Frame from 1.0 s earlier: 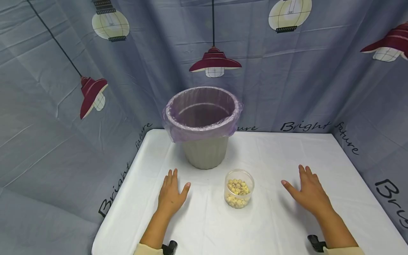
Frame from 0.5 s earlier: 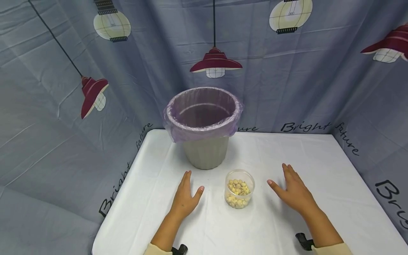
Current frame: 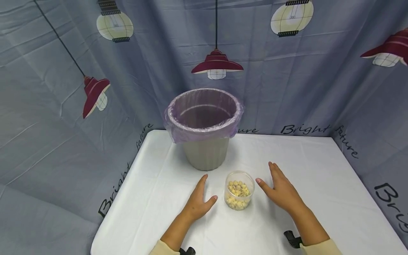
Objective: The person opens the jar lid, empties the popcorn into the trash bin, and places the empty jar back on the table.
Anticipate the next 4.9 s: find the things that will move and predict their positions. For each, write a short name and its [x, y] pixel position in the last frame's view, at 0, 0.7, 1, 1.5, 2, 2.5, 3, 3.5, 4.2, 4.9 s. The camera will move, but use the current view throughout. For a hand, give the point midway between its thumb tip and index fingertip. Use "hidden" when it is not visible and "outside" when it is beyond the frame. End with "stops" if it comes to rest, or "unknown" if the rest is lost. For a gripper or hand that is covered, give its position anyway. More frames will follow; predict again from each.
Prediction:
clear plastic jar: [239, 193] [239, 193] [239, 193] [236, 191] [236, 190] [235, 190] [233, 191] [231, 195] [225, 211] [231, 197]
clear round jar lid: [240, 184] [240, 184] [240, 184] [238, 184] [238, 184] [240, 183] [243, 185] [245, 189] [246, 205] [245, 195]
yellow popcorn: [238, 195] [238, 195] [238, 195] [236, 193] [236, 190] [235, 190] [230, 194] [229, 197] [223, 212] [230, 198]
left hand: [216, 185] [231, 186] [236, 186] [242, 188] [244, 189] [243, 187] [243, 190] [243, 194] [242, 205] [243, 195]
right hand: [269, 171] [254, 171] [248, 173] [239, 179] [238, 181] [241, 179] [244, 181] [243, 187] [241, 203] [245, 180]

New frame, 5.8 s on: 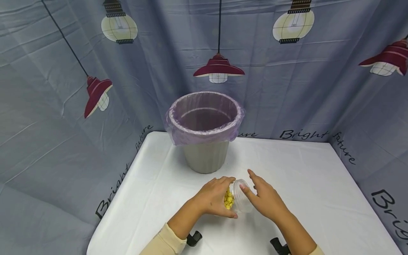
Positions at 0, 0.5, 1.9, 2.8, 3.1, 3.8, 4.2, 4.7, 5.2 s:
clear plastic jar: [230, 199] [230, 199] [231, 198] [231, 197] [231, 197] [228, 198] [225, 199] [221, 199] [206, 195]
clear round jar lid: [243, 196] [244, 195] [250, 193] [282, 204] [282, 204] [279, 207] stops
yellow popcorn: [228, 199] [229, 199] [228, 200] [226, 199] [226, 199] [223, 200] [219, 201] [216, 202] [202, 197]
left hand: [242, 197] [241, 196] [241, 197] [239, 196] [239, 197] [236, 197] [232, 198] [229, 198] [213, 193]
right hand: [248, 179] [245, 182] [249, 191] [283, 202] [283, 202] [259, 153] [248, 121] [238, 113] [233, 115]

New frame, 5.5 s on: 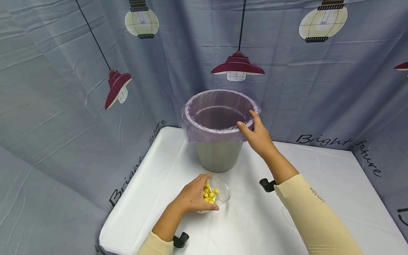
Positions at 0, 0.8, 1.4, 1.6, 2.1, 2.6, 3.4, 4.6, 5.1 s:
clear plastic jar: [213, 193] [175, 146] [174, 114] [178, 109] [186, 106] [193, 105] [202, 98] [206, 97] [182, 101]
yellow popcorn: [209, 194] [176, 150] [173, 118] [176, 113] [182, 112] [196, 114] [211, 118] hidden hidden
left hand: [220, 190] [181, 140] [181, 109] [185, 105] [194, 103] [205, 105] [212, 103] [215, 106] [193, 105]

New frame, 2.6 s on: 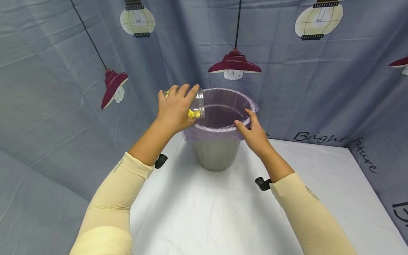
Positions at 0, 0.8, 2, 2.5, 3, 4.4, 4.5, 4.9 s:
clear plastic jar: [189, 104] [199, 97] [203, 96] [178, 101] [164, 126] [194, 174] [196, 175] [210, 189]
yellow popcorn: [193, 113] [208, 117] hidden hidden hidden hidden hidden hidden
left hand: [202, 104] [209, 102] [212, 105] [190, 104] [170, 125] [197, 174] [199, 176] [213, 188]

